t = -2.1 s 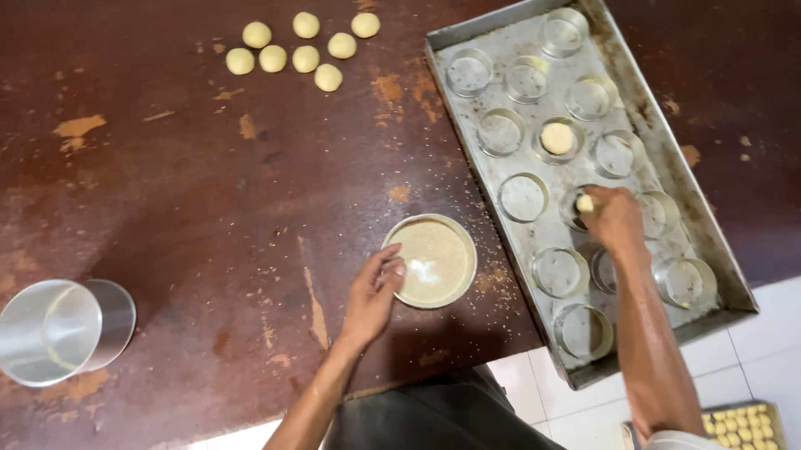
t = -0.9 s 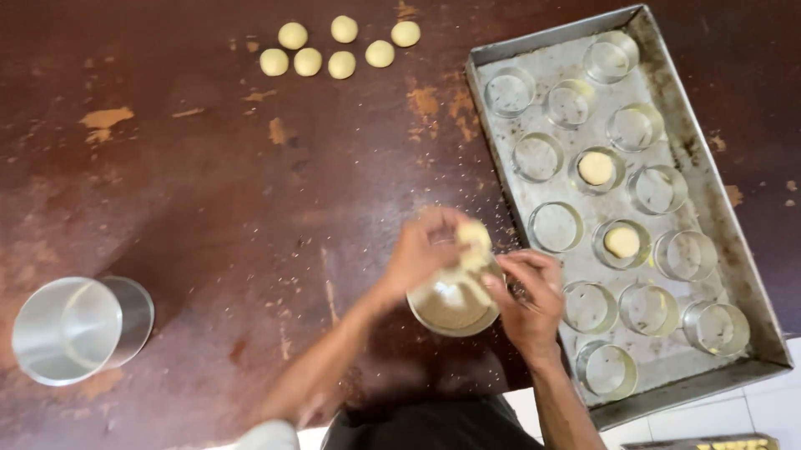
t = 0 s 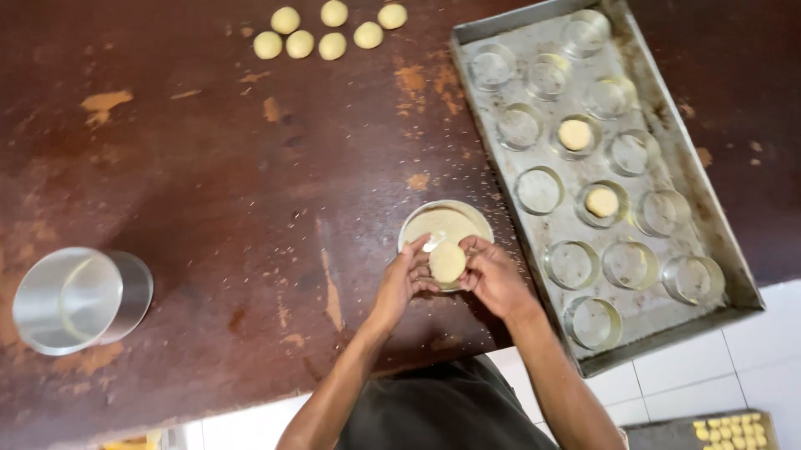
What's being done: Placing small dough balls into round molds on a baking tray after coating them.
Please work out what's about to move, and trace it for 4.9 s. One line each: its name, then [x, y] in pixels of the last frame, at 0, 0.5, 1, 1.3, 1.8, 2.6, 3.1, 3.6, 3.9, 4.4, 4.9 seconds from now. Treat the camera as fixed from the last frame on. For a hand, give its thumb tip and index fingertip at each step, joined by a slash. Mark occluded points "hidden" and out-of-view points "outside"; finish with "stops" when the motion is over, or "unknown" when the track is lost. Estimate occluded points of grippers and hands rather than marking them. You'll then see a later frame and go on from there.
small yellow dough ball: [447, 261] [624, 265] [635, 248] [636, 262] stops
small yellow dough ball: [332, 46] [332, 46] [332, 46] [332, 46] [412, 78] [421, 256] [463, 236] [550, 69] [544, 52] [542, 71] [542, 71]
small yellow dough ball: [368, 35] [368, 35] [368, 35] [368, 35] [368, 35] [368, 35] [368, 35] [368, 35] [368, 35] [414, 88] [423, 260]
left hand: [404, 245]/[424, 236] [480, 287]/[473, 247] [392, 218]/[385, 194] [346, 77]/[348, 88] [415, 93]/[402, 56] [376, 268]/[383, 253] [432, 231]/[446, 221] [388, 167]/[378, 150] [372, 48]/[366, 41] [427, 89]/[413, 72] [370, 259]/[363, 231]
right hand: [467, 261]/[461, 249] [638, 268]/[642, 249] [638, 253]/[641, 249] [659, 230]/[666, 231] [582, 249]/[593, 237] [432, 259]/[428, 251] [475, 238]/[473, 217] [563, 63]/[562, 54] [553, 52]/[549, 50] [525, 155]/[524, 149] [427, 268]/[422, 267]

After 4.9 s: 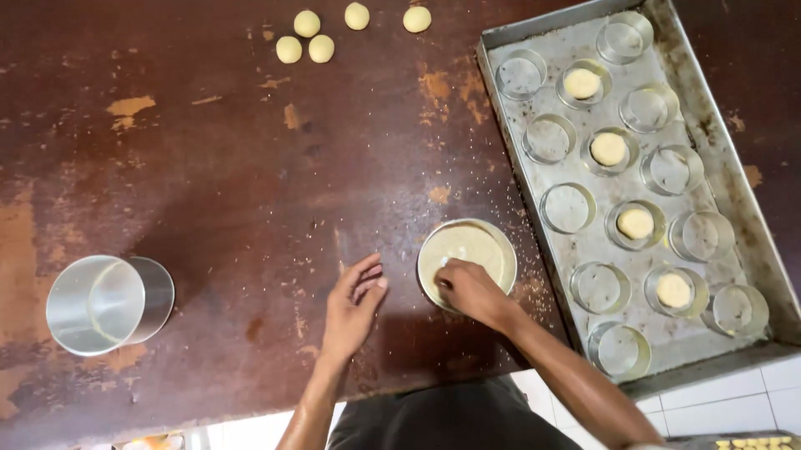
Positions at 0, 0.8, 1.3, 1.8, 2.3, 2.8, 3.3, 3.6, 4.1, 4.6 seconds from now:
small yellow dough ball: [443, 280] [476, 269] [539, 129] [550, 136] stops
small yellow dough ball: [322, 49] [322, 49] [322, 49] [322, 49] [455, 191] [454, 269] [490, 294] [479, 293] [491, 275] [501, 259]
left hand: [390, 284]/[382, 255] [448, 267]/[463, 253] [378, 208]/[372, 188] [328, 50]/[323, 58] [458, 206]/[453, 182] [373, 315]/[371, 291] [448, 289]/[469, 276] [450, 286]/[470, 280] [486, 258]/[489, 256] [487, 254]/[491, 233]
right hand: [447, 291]/[441, 289] [489, 277]/[487, 254] [554, 121]/[557, 112] [567, 120]/[565, 117] [502, 239]/[506, 222] [469, 282]/[457, 275] [503, 285]/[501, 278] [505, 306]/[491, 281] [541, 267]/[537, 249] [522, 258]/[519, 237]

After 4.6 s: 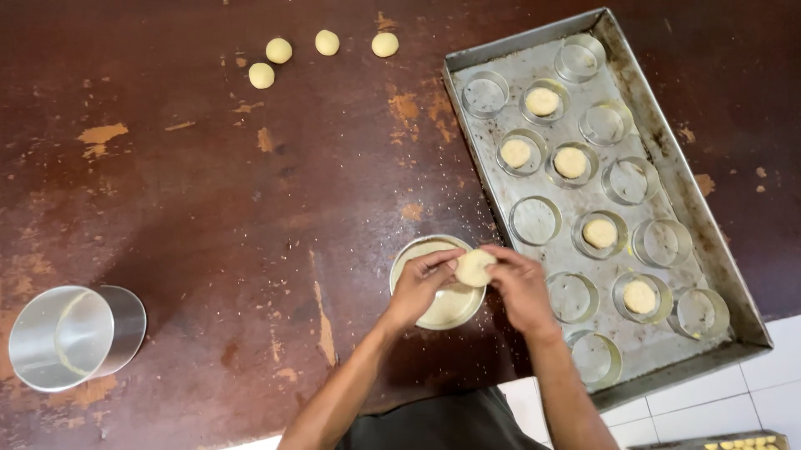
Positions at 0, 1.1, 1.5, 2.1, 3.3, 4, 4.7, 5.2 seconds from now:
small yellow dough ball: [474, 267] [539, 218] stops
small yellow dough ball: [262, 75] [312, 80] [444, 273] [417, 278] [577, 284] stops
small yellow dough ball: [327, 42] [327, 42] [327, 42] [327, 42] [327, 42] [343, 31] [434, 274] [437, 293]
left hand: [457, 265]/[460, 244] [319, 97]/[298, 64] [419, 280]/[435, 253] [356, 316]/[358, 296] [344, 182]/[339, 167] [341, 34]/[333, 37] [383, 295]/[374, 257] [388, 307]/[396, 286]
right hand: [492, 267]/[489, 247] [544, 242]/[556, 225] [443, 287]/[449, 275] [421, 290]/[425, 282] [569, 288]/[572, 283] [599, 295]/[611, 284] [433, 292]/[432, 279] [454, 287]/[445, 275]

